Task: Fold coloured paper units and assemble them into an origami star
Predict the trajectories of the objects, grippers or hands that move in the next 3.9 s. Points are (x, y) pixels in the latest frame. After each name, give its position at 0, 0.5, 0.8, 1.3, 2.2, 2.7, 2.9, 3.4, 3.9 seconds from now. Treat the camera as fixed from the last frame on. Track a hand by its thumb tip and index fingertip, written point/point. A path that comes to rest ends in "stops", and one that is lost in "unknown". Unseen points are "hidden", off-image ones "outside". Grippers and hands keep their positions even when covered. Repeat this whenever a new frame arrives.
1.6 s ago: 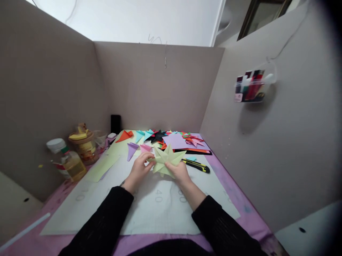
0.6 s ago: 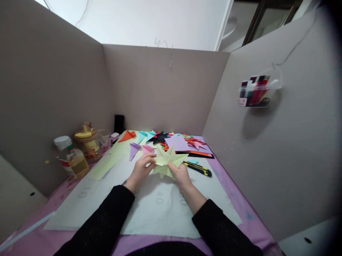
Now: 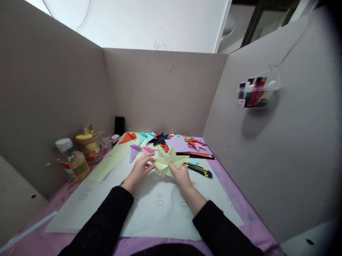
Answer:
right hand: (168, 163)/(167, 160) (168, 164)/(167, 161) (167, 165)/(166, 163) (166, 165)/(166, 160) (167, 166)/(166, 162) (166, 166)/(165, 163) (167, 164)/(167, 162) (165, 167)/(164, 163) (164, 169)/(163, 165)

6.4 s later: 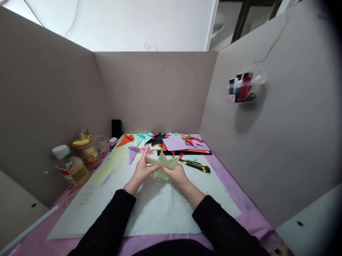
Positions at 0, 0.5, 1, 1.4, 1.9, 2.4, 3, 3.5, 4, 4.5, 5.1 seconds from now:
pale green origami star: (162, 165) (164, 164) (161, 160) (156, 165) (156, 172) (163, 158) (173, 149) (170, 154) (172, 152) (167, 153) (162, 159)
light blue folded paper unit: (148, 137) (148, 137) (148, 137) (148, 137) (148, 137) (148, 137) (148, 137) (152, 135) (154, 122) (151, 164) (152, 166)
left hand: (160, 166)/(149, 147) (152, 156)/(147, 148) unknown
right hand: (162, 168)/(162, 164) (164, 165)/(164, 160) (167, 161)/(165, 159) (168, 166)/(166, 164) (166, 184)/(158, 172) (171, 165)/(167, 157) (176, 160)/(175, 150) (171, 163)/(170, 155) (173, 161)/(173, 153) (170, 166)/(168, 154) (168, 173)/(162, 160)

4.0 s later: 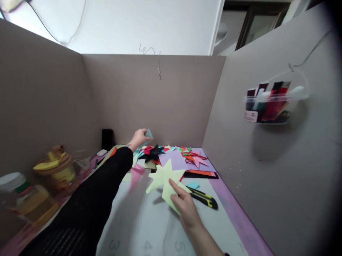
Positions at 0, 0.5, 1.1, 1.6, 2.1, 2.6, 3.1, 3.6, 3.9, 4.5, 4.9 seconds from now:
pale green origami star: (167, 181) (161, 182) (153, 193) (151, 197) (151, 195) (150, 196) (151, 195) (150, 197) (148, 199) (146, 190) (150, 186)
light blue folded paper unit: (149, 135) (138, 201) (139, 203) (140, 203) (140, 203) (139, 204) (140, 203) (140, 203) (138, 208) (137, 200) (143, 199)
left hand: (151, 139)/(148, 137) (142, 191)/(141, 180) (140, 197)/(140, 187) (140, 194)/(139, 188) (141, 196)/(139, 188) (141, 197)/(141, 188) (137, 191)/(139, 189) (139, 192)/(138, 189) (142, 196)/(136, 186) (137, 187)/(134, 181) (140, 187)/(137, 183)
right hand: (168, 195)/(169, 180) (163, 204)/(162, 183) (160, 216)/(153, 194) (153, 224)/(150, 198) (155, 222)/(151, 197) (154, 223)/(150, 199) (154, 223)/(151, 198) (154, 225)/(150, 199) (153, 228)/(149, 202) (171, 224)/(157, 194) (156, 219)/(155, 187)

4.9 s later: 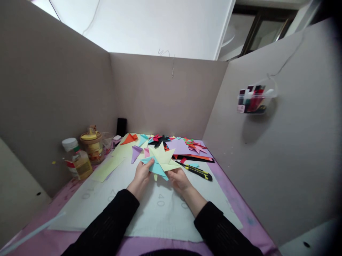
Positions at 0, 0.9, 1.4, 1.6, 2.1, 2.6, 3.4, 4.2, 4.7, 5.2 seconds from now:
pale green origami star: (163, 157) (172, 158) stops
light blue folded paper unit: (156, 168) (163, 168) stops
left hand: (155, 159)/(151, 157) (161, 162)/(155, 158) (158, 164)/(158, 162) (158, 164)/(158, 161) (161, 166)/(161, 168) (161, 167)/(162, 166) (159, 166)/(156, 165) (163, 165)/(163, 163) (159, 162)/(159, 167) (156, 161)/(155, 168)
right hand: (170, 172)/(167, 157) (170, 165)/(172, 157) stops

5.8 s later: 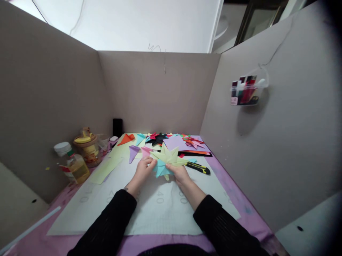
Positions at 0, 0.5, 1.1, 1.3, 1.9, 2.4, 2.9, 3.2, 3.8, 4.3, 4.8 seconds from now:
pale green origami star: (168, 157) (170, 156) (169, 157) (161, 153) (156, 152) (158, 159) (158, 160) (159, 159) (161, 164) stops
light blue folded paper unit: (162, 169) (162, 167) (160, 167) (155, 164) (150, 160) (151, 167) (151, 167) (152, 167) (153, 170) stops
left hand: (156, 161)/(155, 167) (154, 160)/(149, 157) (162, 162)/(161, 159) (154, 158)/(152, 157) (149, 155)/(147, 154) (153, 161)/(153, 159) (154, 161)/(153, 158) (154, 161)/(154, 158) (155, 163)/(153, 161) stops
right hand: (166, 164)/(168, 157) (168, 163)/(170, 157) (166, 163)/(166, 159) (164, 164)/(164, 165) (166, 166)/(166, 164) (168, 168)/(162, 165) (165, 175)/(161, 162) (166, 171)/(163, 159) (165, 174)/(160, 167) (165, 178)/(158, 169) (165, 178)/(161, 159)

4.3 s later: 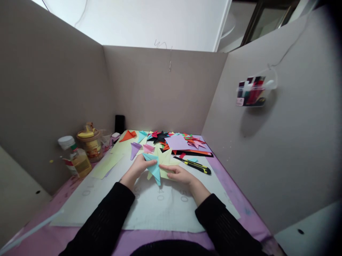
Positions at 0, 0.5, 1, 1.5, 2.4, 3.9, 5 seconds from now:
pale green origami star: (162, 163) (162, 162) (162, 153) (167, 154) (166, 153) (160, 154) (162, 162)
light blue folded paper unit: (154, 168) (154, 168) (156, 162) (160, 164) (160, 163) (153, 163) hidden
left hand: (158, 161)/(155, 159) (158, 161)/(155, 158) (156, 156)/(154, 153) (162, 159)/(158, 157) (164, 160)/(162, 155) (157, 158)/(155, 156) unknown
right hand: (166, 176)/(159, 166) (166, 176)/(162, 157) (171, 161)/(183, 148) (169, 161)/(170, 157) (168, 160)/(168, 155) (171, 165)/(170, 161) (167, 176)/(162, 162)

